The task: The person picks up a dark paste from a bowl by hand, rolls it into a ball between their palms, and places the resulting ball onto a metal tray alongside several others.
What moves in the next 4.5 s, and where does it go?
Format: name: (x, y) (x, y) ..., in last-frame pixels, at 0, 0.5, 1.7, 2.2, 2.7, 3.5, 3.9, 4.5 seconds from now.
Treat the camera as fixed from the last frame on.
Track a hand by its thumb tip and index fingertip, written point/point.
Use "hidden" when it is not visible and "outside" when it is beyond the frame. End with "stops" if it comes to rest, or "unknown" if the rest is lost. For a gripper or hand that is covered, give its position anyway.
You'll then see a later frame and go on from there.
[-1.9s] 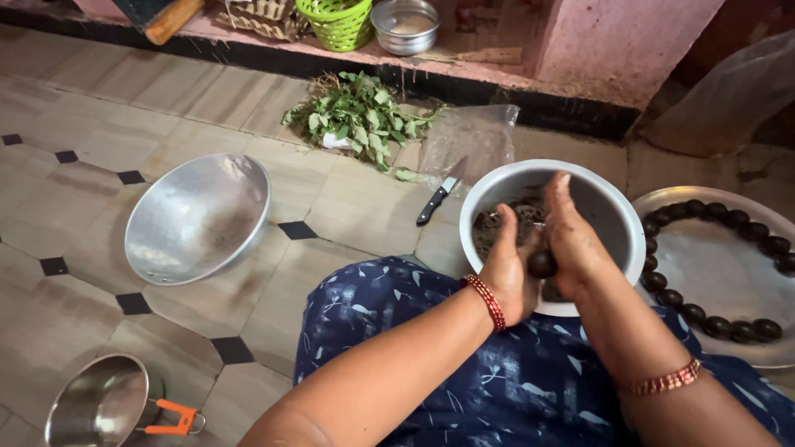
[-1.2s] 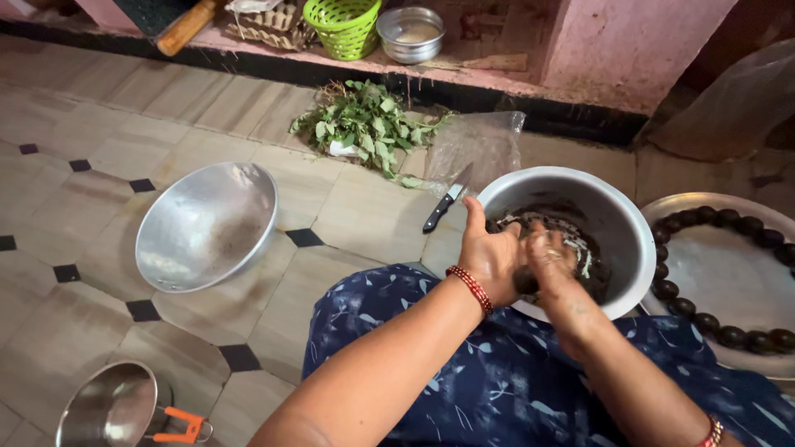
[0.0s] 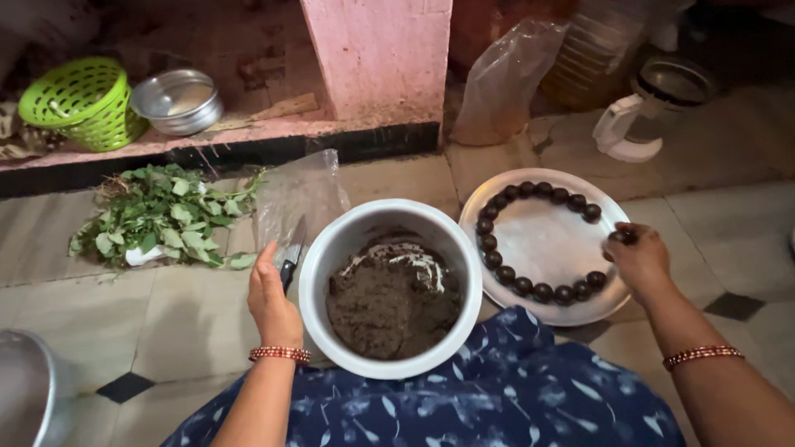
dark paste ball: (622, 236) (606, 221) (575, 240) stops
dark paste ball: hidden hidden hidden hidden hidden (384, 287) (414, 288) (394, 281)
left hand: (254, 263)/(268, 245) (282, 261)/(287, 246) (276, 262)/(279, 248) (294, 267)/(261, 249) (304, 291)/(282, 282) (293, 293)/(266, 264) (285, 299)/(250, 273) (288, 288)/(265, 269)
right hand: (603, 239)/(611, 228) (600, 242)/(620, 211) unknown

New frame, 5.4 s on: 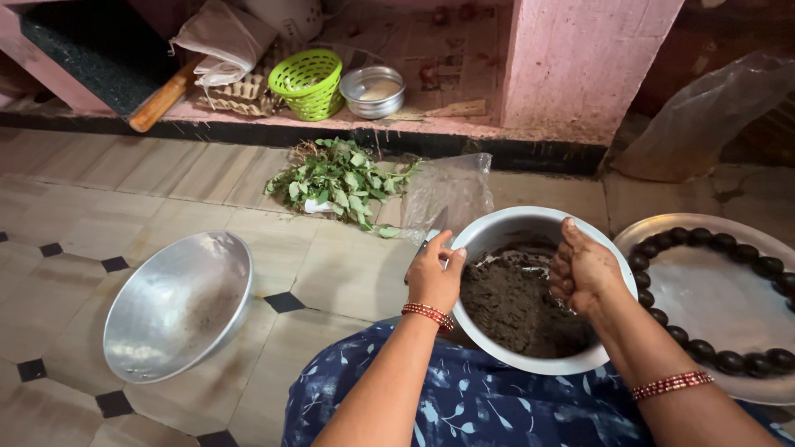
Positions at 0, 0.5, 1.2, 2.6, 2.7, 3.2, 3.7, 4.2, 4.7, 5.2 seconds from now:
dark paste ball: (566, 276) (535, 278) (536, 286) (540, 283) (539, 281) (559, 273) (574, 261) (572, 253) (548, 255) (577, 270)
left hand: (462, 253)/(448, 233) (462, 255)/(448, 234) (464, 255)/(449, 235) (470, 261)/(457, 239) (470, 260)/(457, 239) (471, 262)/(461, 241) (472, 263)/(461, 243) (474, 265)/(465, 245) stops
right hand: (569, 220)/(575, 259) (538, 252)/(525, 263) (517, 274)/(516, 271) (519, 266)/(514, 269) (515, 271)/(515, 267) (554, 224)/(560, 256) (577, 215)/(566, 243) (580, 220)/(555, 233) (571, 224)/(550, 239) (582, 218)/(576, 252)

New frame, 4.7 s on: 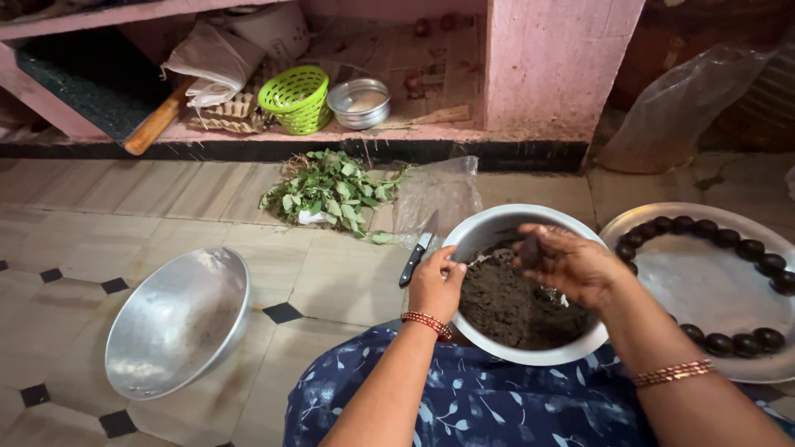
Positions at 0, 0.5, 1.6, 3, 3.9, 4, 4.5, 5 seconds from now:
dark paste ball: (532, 252) (560, 265) hidden (539, 277) (546, 276) (547, 275) (548, 266) (538, 257)
right hand: (552, 222)/(533, 237) (561, 214)/(558, 248) (510, 319)/(509, 302) (525, 257)/(522, 261) (536, 228)/(544, 262) (539, 222)/(556, 260) (543, 234)/(536, 247) (548, 231)/(534, 243)

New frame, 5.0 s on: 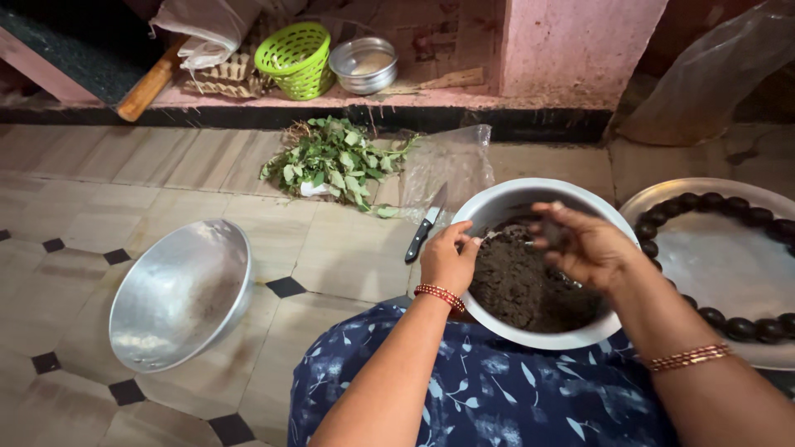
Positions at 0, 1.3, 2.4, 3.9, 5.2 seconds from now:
dark paste ball: (553, 232) (539, 245) (591, 237) (553, 232) (552, 228)
right hand: (565, 205)/(549, 218) (546, 204)/(541, 230) (601, 180)/(607, 221) (573, 198)/(552, 217) (572, 199)/(552, 214)

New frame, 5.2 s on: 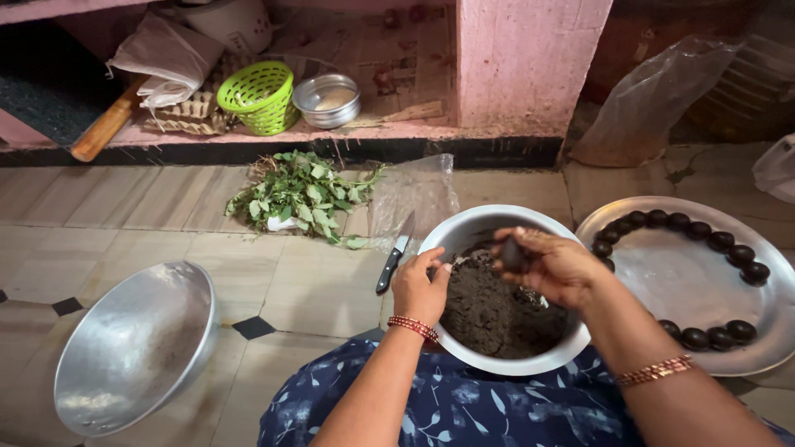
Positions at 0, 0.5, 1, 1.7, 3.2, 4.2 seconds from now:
dark paste ball: (513, 253) (536, 267) (541, 261) (538, 262) (539, 247) hidden
left hand: (447, 267)/(441, 251) (448, 269)/(442, 252) (449, 268)/(443, 252) (448, 270)/(442, 254) (448, 270)/(442, 253) (406, 234)/(455, 228)
right hand: (529, 225)/(512, 240) (531, 218)/(530, 250) (544, 208)/(546, 245) (539, 213)/(532, 248) (551, 209)/(529, 237) (465, 266)/(478, 237)

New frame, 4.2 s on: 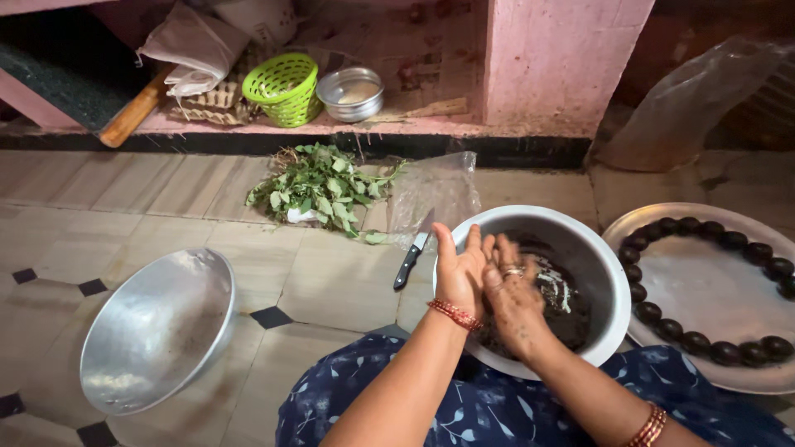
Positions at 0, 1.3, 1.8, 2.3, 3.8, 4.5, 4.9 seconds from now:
dark paste ball: hidden (487, 316) (498, 310) (504, 307) (522, 301) (490, 319) (489, 319)
left hand: (430, 230)/(477, 225) (434, 246)/(494, 245) (435, 254)/(500, 246) (432, 251)/(506, 251) (452, 255)/(529, 260) (434, 250)/(504, 253) (444, 252)/(512, 261)
right hand: (489, 264)/(502, 236) (495, 264)/(499, 256) (508, 259)/(512, 262) (510, 252)/(518, 256) (513, 228)/(527, 233) (504, 255)/(495, 268) (502, 260)/(492, 263)

